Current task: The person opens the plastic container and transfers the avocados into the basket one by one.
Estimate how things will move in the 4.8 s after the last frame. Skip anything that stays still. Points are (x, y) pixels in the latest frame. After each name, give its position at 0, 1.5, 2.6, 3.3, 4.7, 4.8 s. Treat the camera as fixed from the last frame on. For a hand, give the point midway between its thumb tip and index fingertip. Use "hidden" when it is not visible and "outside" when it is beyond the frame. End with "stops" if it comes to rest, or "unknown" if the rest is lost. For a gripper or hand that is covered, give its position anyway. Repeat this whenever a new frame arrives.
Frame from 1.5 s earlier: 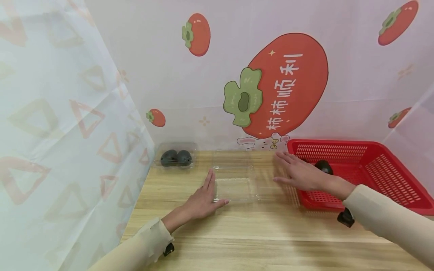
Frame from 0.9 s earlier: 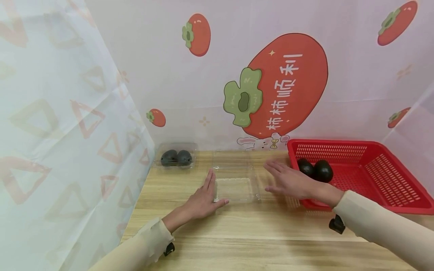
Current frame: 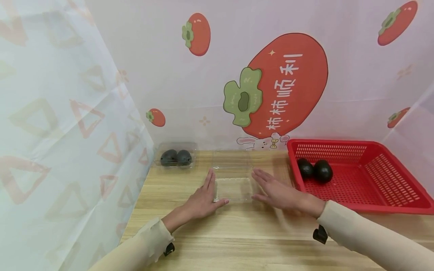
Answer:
empty clear plastic clamshell container: (233, 184) (237, 190) (232, 200) (232, 200) (193, 200) (189, 200)
left hand: (221, 187) (227, 186) (232, 196) (228, 196) (184, 193) (181, 193)
right hand: (252, 186) (254, 190) (251, 186) (250, 199) (207, 195) (204, 195)

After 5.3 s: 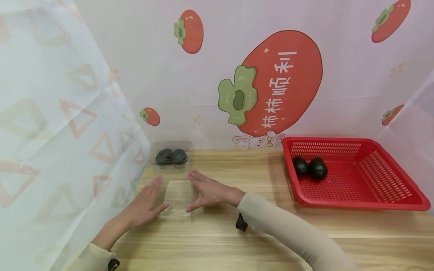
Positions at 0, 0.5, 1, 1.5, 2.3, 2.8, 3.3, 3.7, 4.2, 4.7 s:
clear plastic clamshell container with two avocados: (172, 156) (172, 156) (172, 156) (172, 156) (171, 156) (171, 156) (171, 155) (176, 154) (188, 152) (202, 151)
right hand: (186, 192) (183, 191) (181, 185) (188, 161) (188, 151) (188, 152) (188, 152) (193, 150) (206, 148) (221, 147)

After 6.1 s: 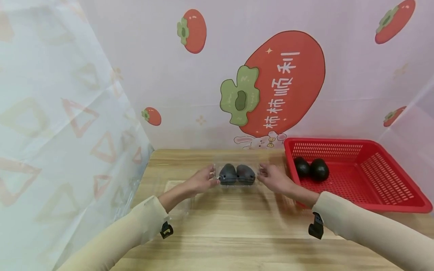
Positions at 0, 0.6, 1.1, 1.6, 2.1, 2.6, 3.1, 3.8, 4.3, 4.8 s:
left hand: (217, 174) (218, 177) (219, 174) (225, 168) (238, 176) (251, 184) (260, 188) stops
right hand: (258, 172) (260, 175) (260, 173) (265, 178) (264, 188) stops

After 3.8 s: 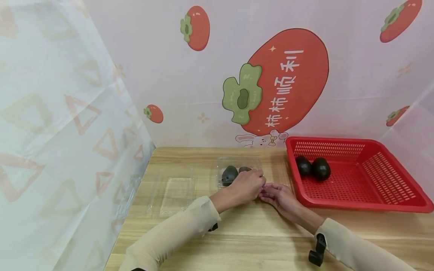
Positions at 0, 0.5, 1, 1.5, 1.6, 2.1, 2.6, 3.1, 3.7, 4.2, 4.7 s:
left hand: (262, 187) (260, 187) (260, 189) (263, 185) (263, 186) (259, 184) (235, 172) (216, 173) (214, 181) (218, 189) (219, 189)
right hand: (262, 188) (262, 187) (263, 188) (264, 188) (264, 188) (262, 190) (267, 184) (254, 182) (230, 186) (223, 186) (220, 188)

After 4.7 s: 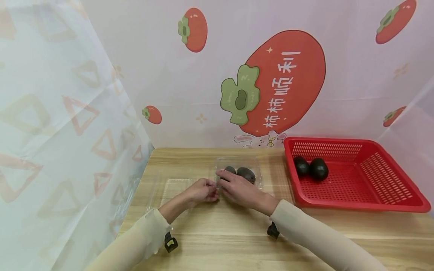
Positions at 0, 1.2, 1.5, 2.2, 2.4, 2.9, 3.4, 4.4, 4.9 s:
left hand: (217, 190) (217, 192) (217, 192) (215, 192) (215, 192) (214, 195) (211, 196) (216, 177) (219, 175)
right hand: (219, 189) (218, 190) (218, 188) (217, 186) (220, 185) (228, 183) (232, 182) (235, 171) (240, 159)

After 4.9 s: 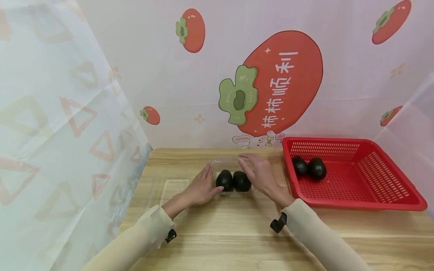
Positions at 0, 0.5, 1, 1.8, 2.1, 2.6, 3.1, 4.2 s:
right hand: (239, 159) (248, 149) (252, 146) (253, 150) (253, 154) (253, 160) (254, 161) (255, 158)

